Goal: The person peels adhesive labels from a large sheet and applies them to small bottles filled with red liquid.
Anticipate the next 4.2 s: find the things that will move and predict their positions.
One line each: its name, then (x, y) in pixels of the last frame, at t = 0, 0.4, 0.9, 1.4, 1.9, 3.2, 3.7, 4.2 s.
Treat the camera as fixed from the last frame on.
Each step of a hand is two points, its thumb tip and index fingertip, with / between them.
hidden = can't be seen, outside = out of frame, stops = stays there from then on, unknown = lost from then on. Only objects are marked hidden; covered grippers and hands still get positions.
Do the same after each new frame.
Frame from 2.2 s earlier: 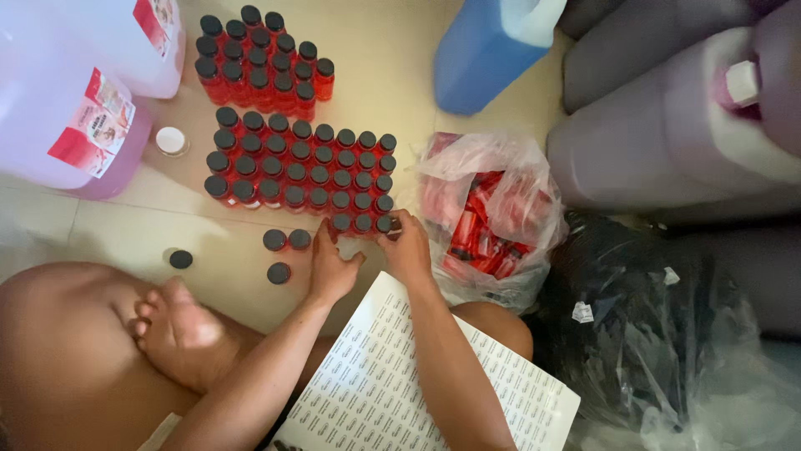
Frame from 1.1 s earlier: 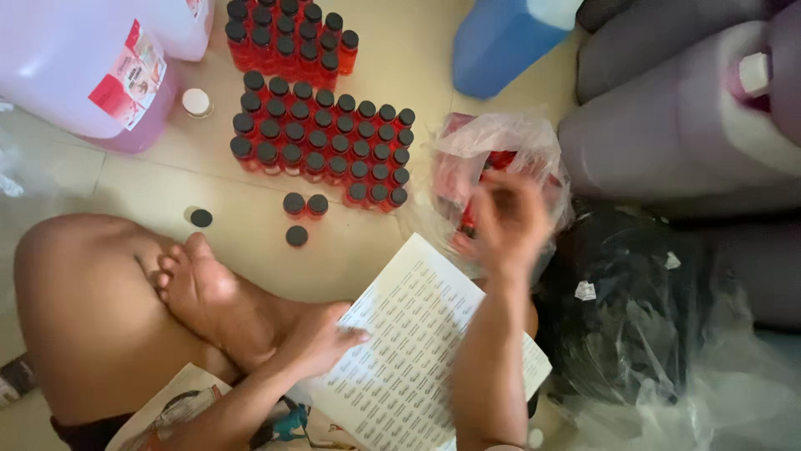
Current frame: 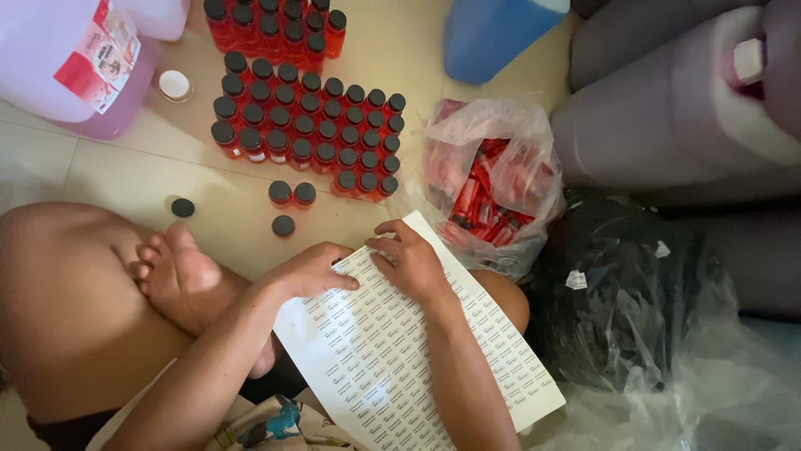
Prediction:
small red bottle with black cap: (284, 227) (284, 227) (284, 227) (284, 227) (284, 227) (237, 190) (219, 215) (219, 215)
left hand: (362, 290)/(362, 277) (359, 292)/(361, 280) (358, 292)/(355, 282) (357, 289)/(358, 277) (360, 288)/(360, 276) (320, 206)/(314, 169) (306, 215)/(305, 190) (286, 203)/(268, 189)
right hand: (375, 258)/(366, 244) (381, 259)/(370, 248) (379, 260)/(369, 242) (381, 261)/(370, 241) (378, 257)/(374, 254) (378, 198)/(387, 193) (374, 193)/(384, 188) (382, 194)/(391, 190)

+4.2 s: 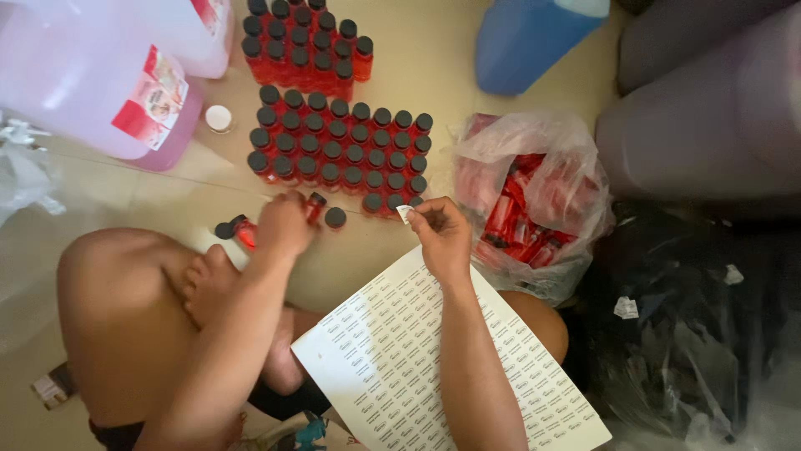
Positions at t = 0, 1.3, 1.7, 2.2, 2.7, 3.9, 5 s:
small red bottle with black cap: (334, 220) (334, 220) (340, 216) (339, 219) (361, 226) stops
small red bottle with black cap: (312, 210) (286, 227) stops
small white adhesive label: (404, 213) (399, 214) (402, 208) (390, 222) (377, 231) stops
left hand: (320, 221)/(303, 207) (341, 231)/(340, 196) (342, 227)/(338, 197) (322, 209)/(324, 201) (357, 227)/(360, 207) (363, 232)/(360, 209) (364, 231)/(362, 207)
right hand: (407, 214)/(417, 210) (402, 214)/(410, 211) (401, 214)/(409, 213) (390, 221)/(398, 208) (380, 231)/(385, 222) (372, 238)/(385, 214) (373, 238)/(385, 211)

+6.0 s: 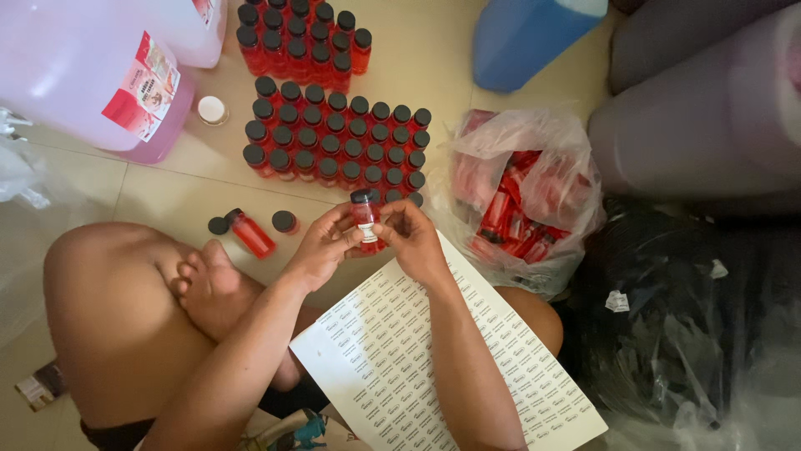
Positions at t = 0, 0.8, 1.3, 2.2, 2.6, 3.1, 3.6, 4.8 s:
small red bottle with black cap: (367, 222) (352, 215) (349, 200) stops
small red bottle with black cap: (287, 223) (287, 223) (287, 223) (287, 223) (287, 223) (287, 223) (287, 223) (349, 234)
small white adhesive label: (367, 233) hidden hidden hidden hidden hidden (373, 272) (378, 247)
left hand: (365, 231)/(366, 203) (352, 226)/(348, 201) (350, 209)/(342, 189) (372, 316)/(359, 306) (377, 326)/(371, 316) (372, 327)/(370, 315) (374, 327)/(368, 317) (346, 236)/(331, 205)
right hand: (373, 227)/(381, 212) (380, 234)/(377, 211) (364, 250)/(354, 204) (378, 261)/(371, 258) (388, 285)/(378, 284) (386, 287)/(380, 285) (379, 271)/(380, 262) (375, 250)/(382, 240)

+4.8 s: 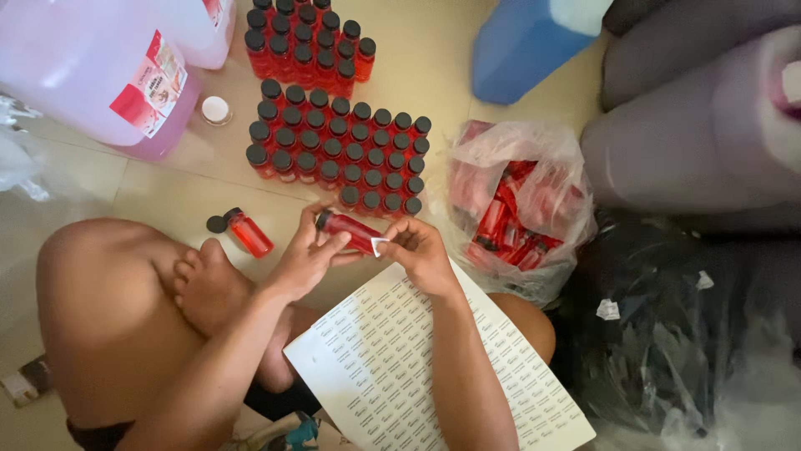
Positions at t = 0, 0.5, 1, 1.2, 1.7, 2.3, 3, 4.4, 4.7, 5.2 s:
small white adhesive label: (378, 246) (376, 250) (374, 234) (369, 237) (369, 236) (368, 240) (368, 238) (359, 234) (356, 235) (355, 243)
left hand: (347, 234)/(332, 204) (355, 230)/(360, 212) (361, 233)/(361, 206) (361, 237)/(359, 204) (364, 244)/(355, 210) (362, 248)/(350, 211) (364, 246)/(352, 210) (361, 233)/(356, 212) (357, 230)/(356, 215) (363, 242)/(363, 218)
right hand: (374, 248)/(382, 239) (368, 252)/(377, 243) (374, 235)/(382, 230) (370, 236)/(377, 231) (369, 234)/(375, 230) (369, 237)/(374, 232) (369, 235)/(375, 230) (356, 246)/(372, 217) (362, 240)/(372, 218) (371, 234)/(375, 220)

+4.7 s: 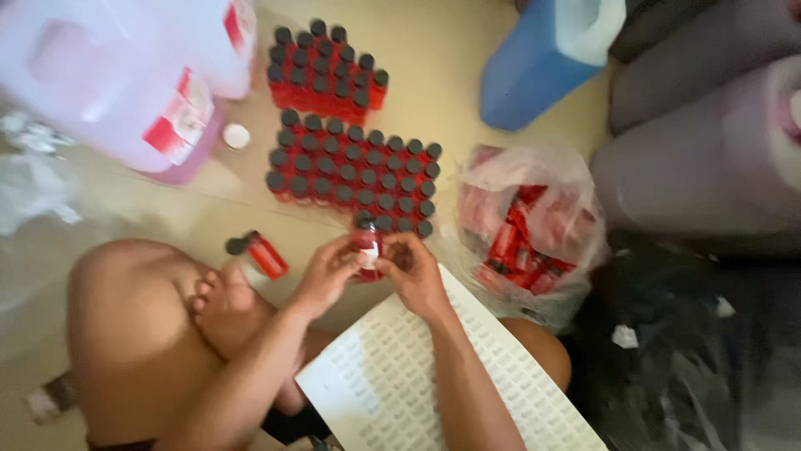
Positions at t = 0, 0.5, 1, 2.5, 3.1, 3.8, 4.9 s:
small red bottle with black cap: (368, 251) (372, 258) (372, 262) (333, 227) (341, 221) stops
small red bottle with black cap: (265, 256) (265, 256) (265, 256) (265, 256) (273, 247) (282, 237) (341, 257)
left hand: (369, 253)/(368, 238) (375, 265)/(375, 241) (382, 285)/(378, 244) (346, 232)/(335, 210) (291, 238)/(251, 220) (295, 245)/(265, 217) (350, 254)/(352, 235)
right hand: (374, 263)/(384, 241) (382, 258)/(386, 244) (382, 257)/(384, 246) (374, 274)/(370, 256) (378, 286)/(368, 285) (386, 320)/(372, 317) (380, 263)/(381, 238)

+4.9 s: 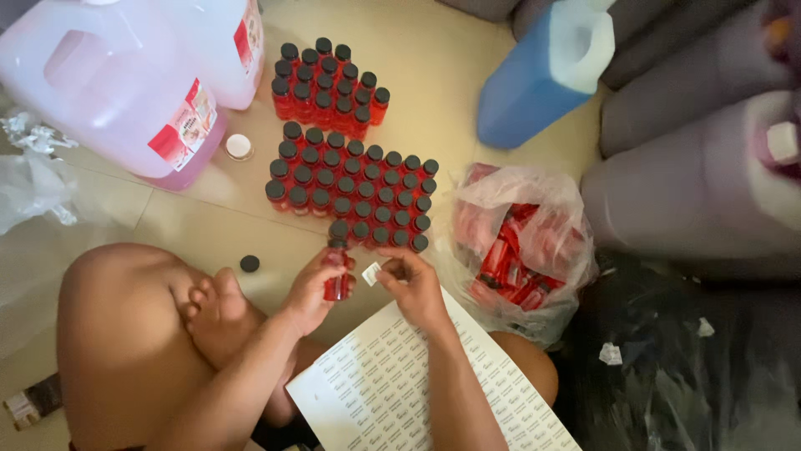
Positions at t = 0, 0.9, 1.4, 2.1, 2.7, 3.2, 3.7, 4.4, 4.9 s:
small red bottle with black cap: (337, 269) (369, 255) (369, 258) (371, 260) stops
small white adhesive label: (372, 273) (388, 267) (386, 263) (389, 263) (399, 261) (398, 259) (397, 257) (381, 267) (379, 268)
left hand: (345, 266)/(348, 248) (359, 251)/(369, 238) (353, 251)/(362, 241) (363, 259)/(361, 248) (372, 262)/(374, 242) (361, 251)/(374, 239) (367, 262)/(371, 247) (373, 262)/(372, 246) (374, 266)/(373, 248)
right hand: (376, 277)/(378, 252) (392, 265)/(393, 259) (389, 267)/(399, 261) (390, 263)/(393, 255) (396, 260)/(400, 258) (398, 257)/(401, 257) (392, 257)/(398, 249) (381, 269)/(391, 243) (379, 270)/(400, 237)

